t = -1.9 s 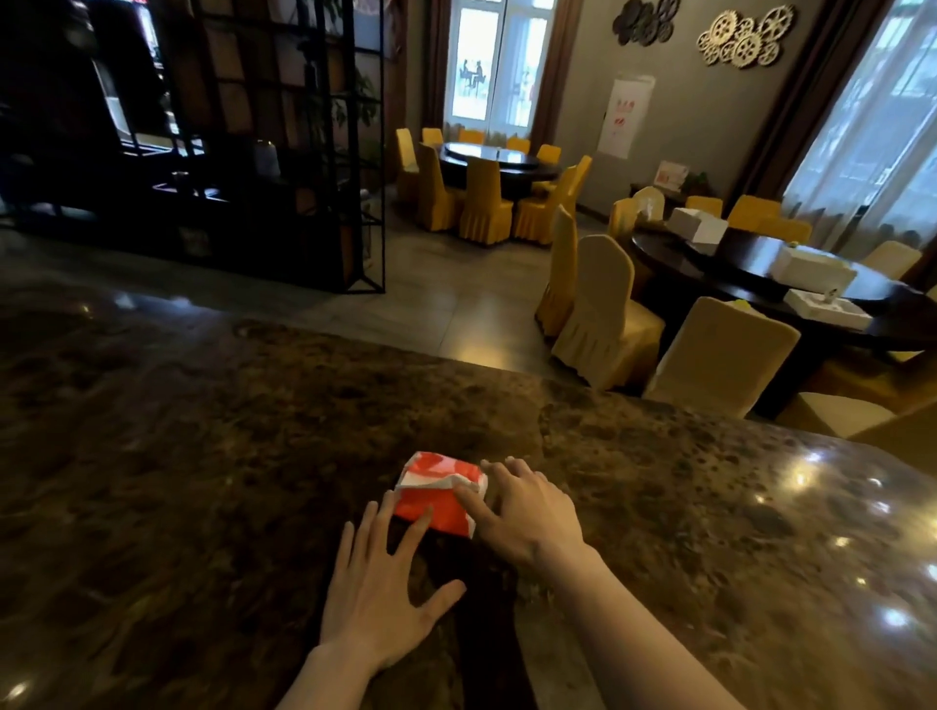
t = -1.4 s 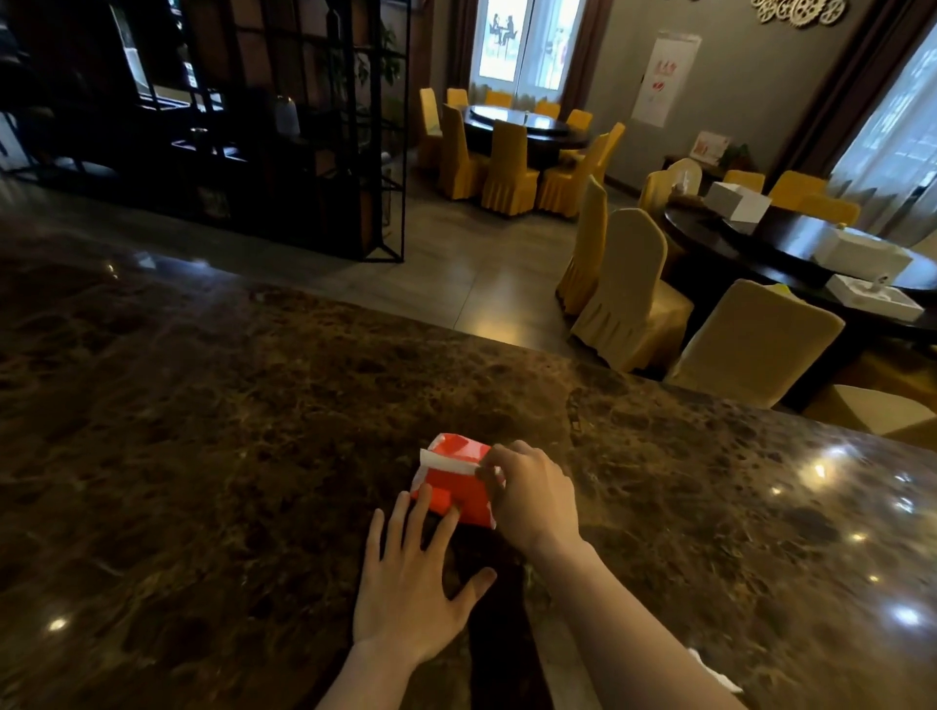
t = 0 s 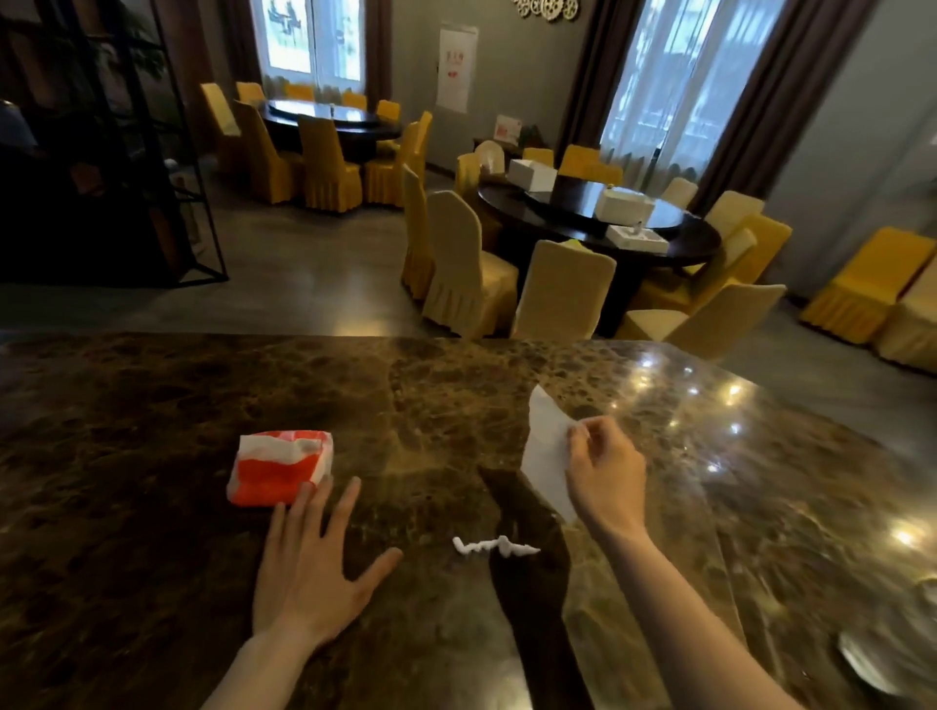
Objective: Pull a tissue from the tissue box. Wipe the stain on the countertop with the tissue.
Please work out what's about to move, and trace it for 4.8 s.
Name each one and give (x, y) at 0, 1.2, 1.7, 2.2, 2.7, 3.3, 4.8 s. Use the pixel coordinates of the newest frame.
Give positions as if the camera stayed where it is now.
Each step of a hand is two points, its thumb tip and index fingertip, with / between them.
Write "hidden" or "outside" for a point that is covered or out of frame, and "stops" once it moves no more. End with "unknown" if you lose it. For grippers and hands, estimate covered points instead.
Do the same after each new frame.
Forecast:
white paper tissue: (550, 451) (519, 528) (527, 522) (570, 526) (587, 496) (465, 530) (542, 503)
left hand: (393, 546)/(349, 474) (427, 601)/(368, 497) (428, 600)/(368, 498) (429, 601)/(368, 498) (430, 599)/(365, 496) (429, 597)/(366, 495) (376, 629)/(317, 519)
right hand: (576, 425)/(571, 433) (491, 548)/(490, 504) (507, 546)/(503, 503) (552, 545)/(545, 503) (601, 526)/(590, 504) (472, 569)/(446, 548) (557, 541)/(538, 524)

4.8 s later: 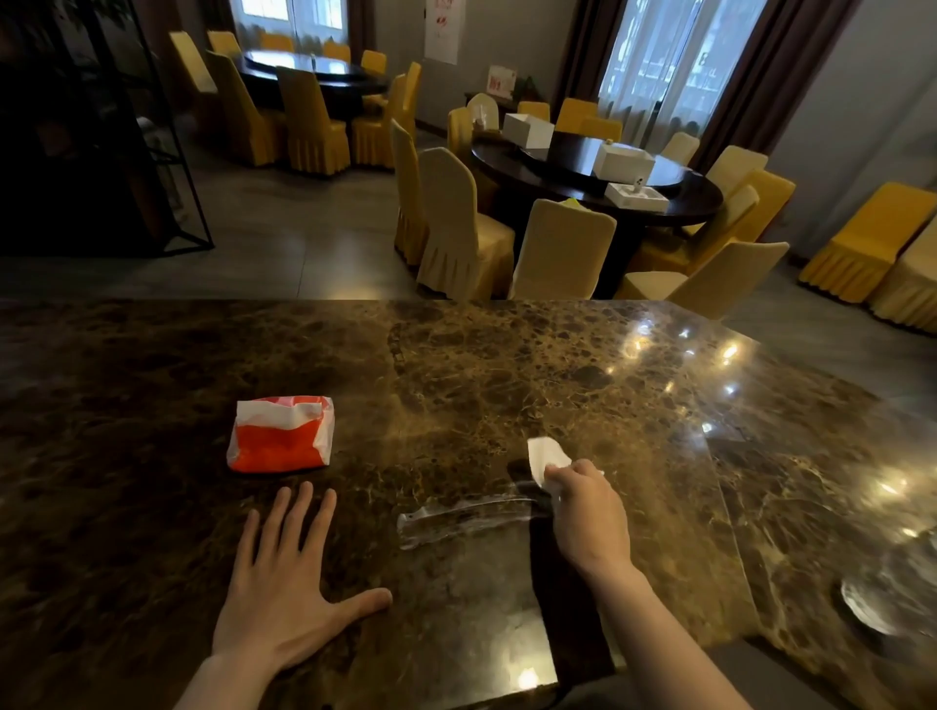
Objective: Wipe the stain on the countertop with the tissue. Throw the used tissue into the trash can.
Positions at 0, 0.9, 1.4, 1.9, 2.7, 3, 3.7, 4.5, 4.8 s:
white paper tissue: (549, 463) (513, 500) (533, 500) (532, 516) (513, 589) (413, 634) outside hidden hidden
left hand: (387, 588)/(322, 483) (387, 585)/(319, 480) (386, 581)/(320, 478) (386, 584)/(319, 481) (381, 586)/(325, 483) (350, 593)/(297, 490) (294, 619)/(245, 525) (294, 618)/(246, 523) (299, 613)/(248, 517)
right hand: (564, 499)/(545, 484) (513, 513)/(513, 533) (526, 520)/(523, 522) (533, 531)/(524, 532) (504, 584)/(494, 569) (419, 638)/(408, 613) outside outside (305, 448)/(320, 445)

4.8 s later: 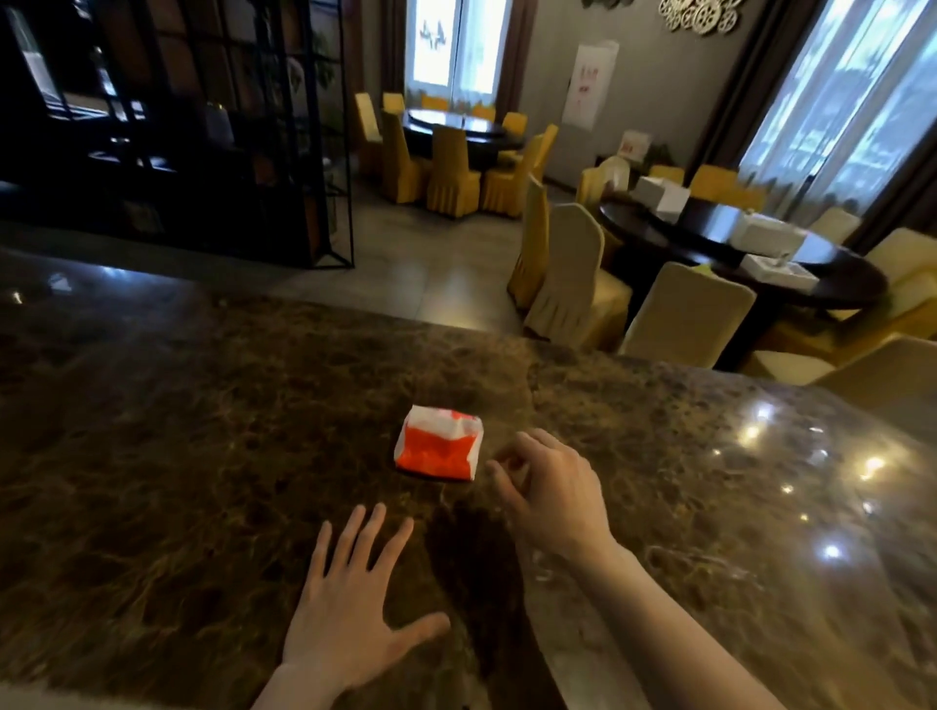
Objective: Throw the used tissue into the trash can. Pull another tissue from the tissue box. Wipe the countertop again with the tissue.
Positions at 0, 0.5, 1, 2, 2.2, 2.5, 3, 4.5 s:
red and white tissue pack: (439, 447) (439, 447) (433, 448) (460, 461) (461, 461) (463, 455) (473, 467) (473, 467)
white paper tissue: (439, 423) (432, 421) (433, 409) (468, 409) (486, 389) (597, 405) (737, 520) (660, 555)
left hand: (451, 611)/(408, 511) (448, 604)/(406, 509) (446, 605)/(406, 512) (492, 521)/(467, 457) (488, 521)/(461, 463) (495, 506)/(459, 450) (552, 614)/(491, 504) (548, 639)/(477, 507)
right hand: (489, 461)/(498, 461) (440, 426)/(446, 399) (448, 406)/(447, 400) (485, 399)/(482, 404) (534, 354)/(528, 357) (649, 385)/(635, 393) (711, 532)/(705, 536) (624, 557)/(631, 515)

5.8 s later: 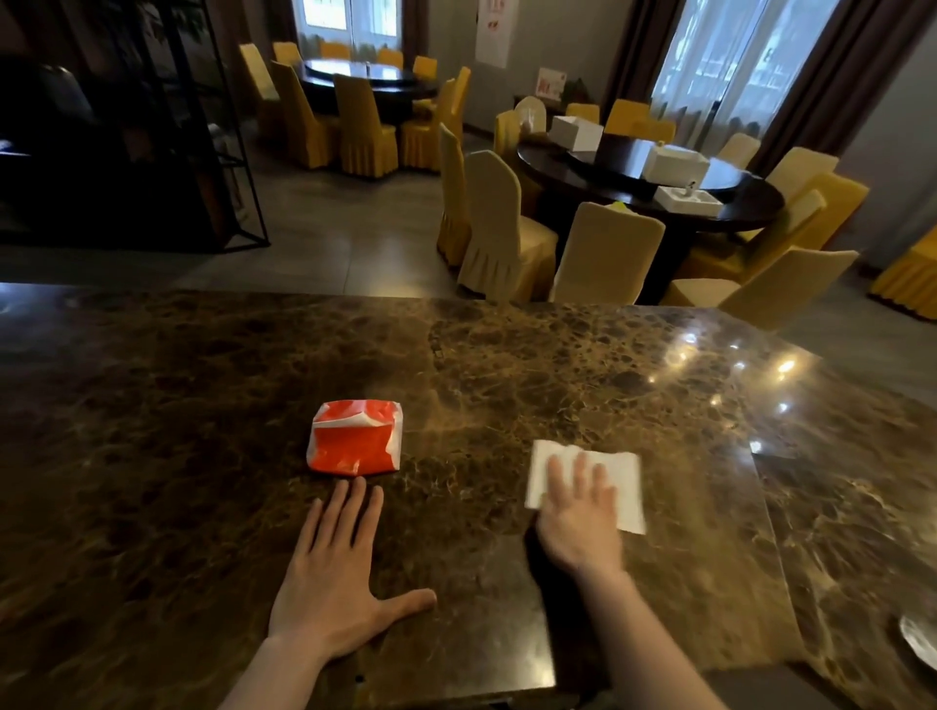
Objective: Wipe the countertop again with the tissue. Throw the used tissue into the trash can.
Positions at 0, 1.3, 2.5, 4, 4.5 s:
white paper tissue: (586, 485) (515, 495) (571, 495) outside hidden
left hand: (432, 587)/(370, 480) (432, 587)/(370, 480) (434, 586)/(371, 477) (358, 604)/(311, 511) (357, 602)/(314, 515)
right hand: (551, 490)/(561, 452) (485, 523)/(485, 469) (589, 492)/(581, 477) outside outside

